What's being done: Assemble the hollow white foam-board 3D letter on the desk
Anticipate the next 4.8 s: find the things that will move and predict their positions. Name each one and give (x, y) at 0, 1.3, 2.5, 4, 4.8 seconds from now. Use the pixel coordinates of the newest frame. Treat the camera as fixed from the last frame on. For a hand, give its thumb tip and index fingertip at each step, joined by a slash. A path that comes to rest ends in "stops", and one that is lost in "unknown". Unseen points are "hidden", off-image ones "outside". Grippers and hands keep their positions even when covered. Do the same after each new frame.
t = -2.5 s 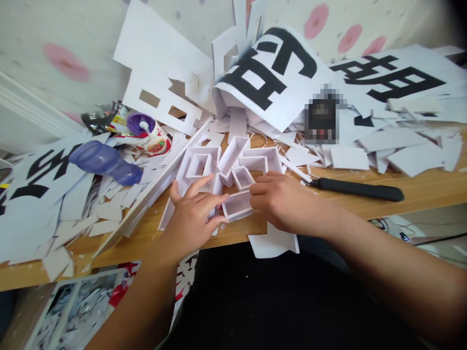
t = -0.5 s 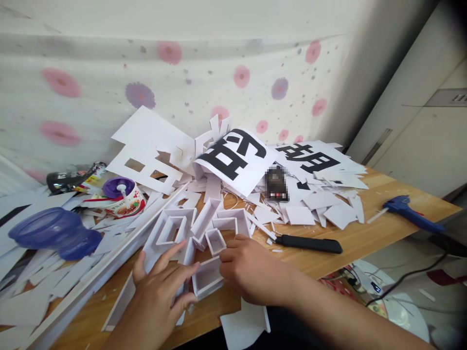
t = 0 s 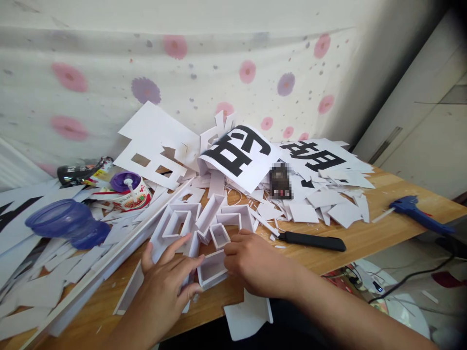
left hand: (189, 277)/(201, 263) (198, 281)/(205, 267) (199, 281)/(205, 266) (201, 283)/(206, 265) (199, 278)/(204, 264)
right hand: (229, 270)/(235, 273) (232, 265)/(237, 275) (231, 274)/(233, 276) (223, 262)/(223, 269) (242, 264)/(244, 268)

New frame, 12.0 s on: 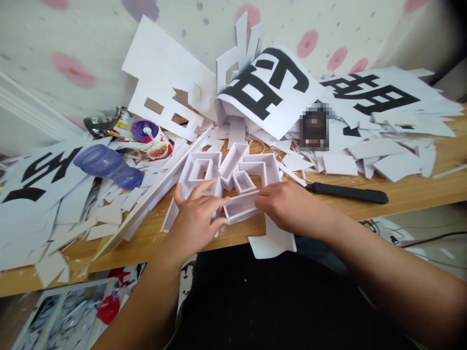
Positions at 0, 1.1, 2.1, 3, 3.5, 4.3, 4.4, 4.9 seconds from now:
right hand: (267, 204)/(266, 213) (254, 209)/(255, 208) (261, 195)/(263, 200) (248, 205)/(250, 207) (247, 206)/(251, 211) (265, 206)/(265, 205) (265, 205)/(268, 207) (264, 202)/(272, 211)

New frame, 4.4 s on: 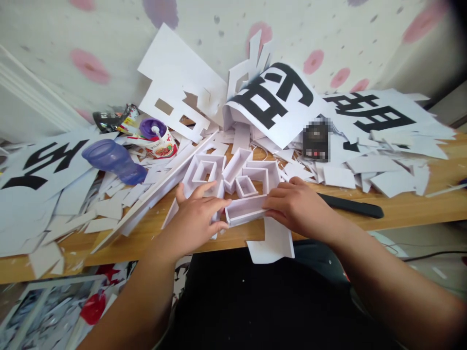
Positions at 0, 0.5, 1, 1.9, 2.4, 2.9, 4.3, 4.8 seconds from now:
left hand: (225, 222)/(231, 209) (218, 214)/(230, 208) (218, 214)/(229, 208) (211, 221)/(216, 229) (221, 231)/(222, 237) (219, 224)/(222, 235) (223, 219)/(226, 214) (221, 221)/(228, 213)
right hand: (266, 211)/(268, 213) (265, 207)/(272, 217) (267, 207)/(272, 217) (280, 213)/(272, 207) (251, 217)/(251, 221) (251, 220)/(253, 225) (237, 203)/(237, 208) (239, 204)/(237, 210)

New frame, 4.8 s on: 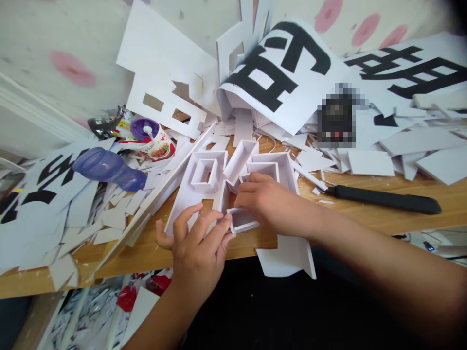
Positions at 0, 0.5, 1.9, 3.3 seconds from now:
left hand: (225, 229)/(232, 220) (226, 230)/(231, 227) (254, 273)/(226, 224) (267, 253)/(242, 206)
right hand: (245, 208)/(243, 215) (242, 246)/(237, 215) (245, 234)/(236, 216) (251, 231)/(238, 217)

